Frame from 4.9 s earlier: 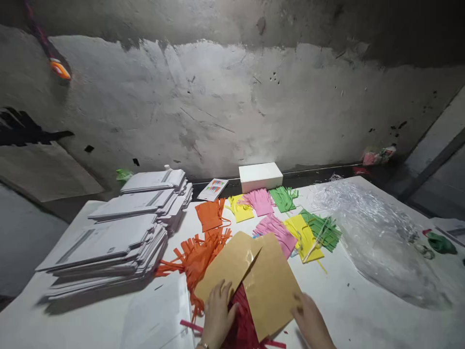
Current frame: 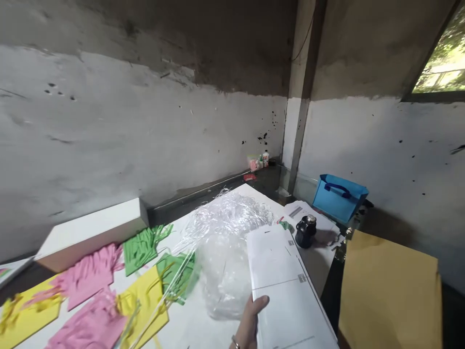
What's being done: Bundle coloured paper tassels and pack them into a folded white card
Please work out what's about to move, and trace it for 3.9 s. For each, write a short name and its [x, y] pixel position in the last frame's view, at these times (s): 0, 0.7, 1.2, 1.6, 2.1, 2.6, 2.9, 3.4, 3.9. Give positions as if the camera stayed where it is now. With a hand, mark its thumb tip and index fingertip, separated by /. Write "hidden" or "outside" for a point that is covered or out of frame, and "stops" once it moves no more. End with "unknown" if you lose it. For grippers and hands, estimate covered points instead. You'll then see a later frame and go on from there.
brown paper envelopes: hidden [303, 264] [284, 274] [258, 286] [211, 306] hidden hidden hidden hidden
flat white folding cards: [285, 289] [273, 250] [267, 233] [267, 233] hidden hidden hidden hidden hidden

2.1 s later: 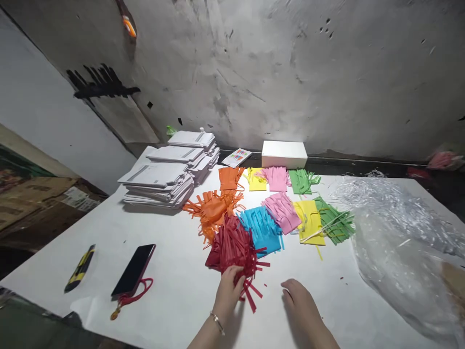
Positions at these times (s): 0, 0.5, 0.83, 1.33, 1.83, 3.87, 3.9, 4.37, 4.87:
loose bunch of red fringed paper: [235, 247] [232, 246] [231, 247] [188, 213] hidden [236, 216] stops
folded stack of red fringed paper: hidden hidden hidden [226, 247] [227, 238] [254, 179] stops
orange fringed paper tassel: [214, 208] [214, 208] [214, 208] [214, 208] [214, 208] [262, 283] [261, 283] [238, 309] [241, 300]
left hand: [246, 276]/[246, 270] [229, 280]/[239, 263] [229, 282]/[241, 258] [170, 211]/[176, 196] unknown
right hand: [287, 290]/[280, 287] [269, 267]/[265, 271] [270, 269]/[265, 270] [247, 277]/[242, 274] [232, 246]/[223, 242] [260, 310]/[250, 300] [260, 310]/[250, 300] [251, 334]/[242, 327] [254, 297]/[250, 291]

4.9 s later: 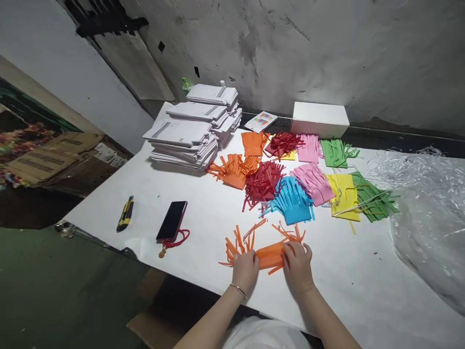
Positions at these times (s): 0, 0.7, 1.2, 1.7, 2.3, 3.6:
left hand: [254, 256]/[257, 262] [260, 266]/[264, 268] [253, 253]/[255, 258] [258, 260]/[261, 262] [253, 259]/[256, 264] [253, 257]/[257, 259]
right hand: [285, 255]/[280, 249] [278, 265]/[274, 264] [279, 251]/[277, 251] [266, 259]/[264, 258] [280, 258]/[277, 263] [278, 254]/[275, 258]

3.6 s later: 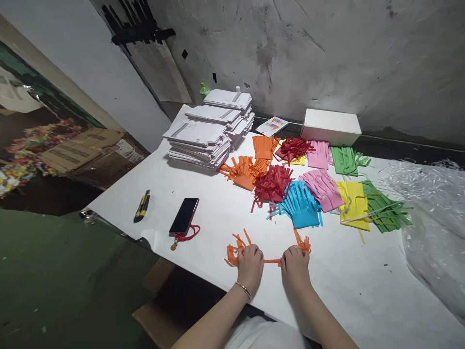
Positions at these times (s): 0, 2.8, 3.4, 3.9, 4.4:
orange fringed paper tassel: [272, 261] hidden hidden [453, 316] outside
left hand: [260, 256]/[264, 259] [461, 238]/[449, 242] [462, 250]/[448, 243] outside outside

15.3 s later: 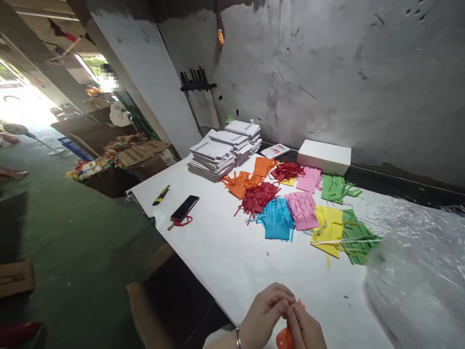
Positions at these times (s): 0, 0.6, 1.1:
orange fringed paper tassel: [286, 336] [181, 219] [181, 219]
left hand: [288, 298]/[293, 302] [223, 196]/[223, 192] [232, 189]/[233, 191]

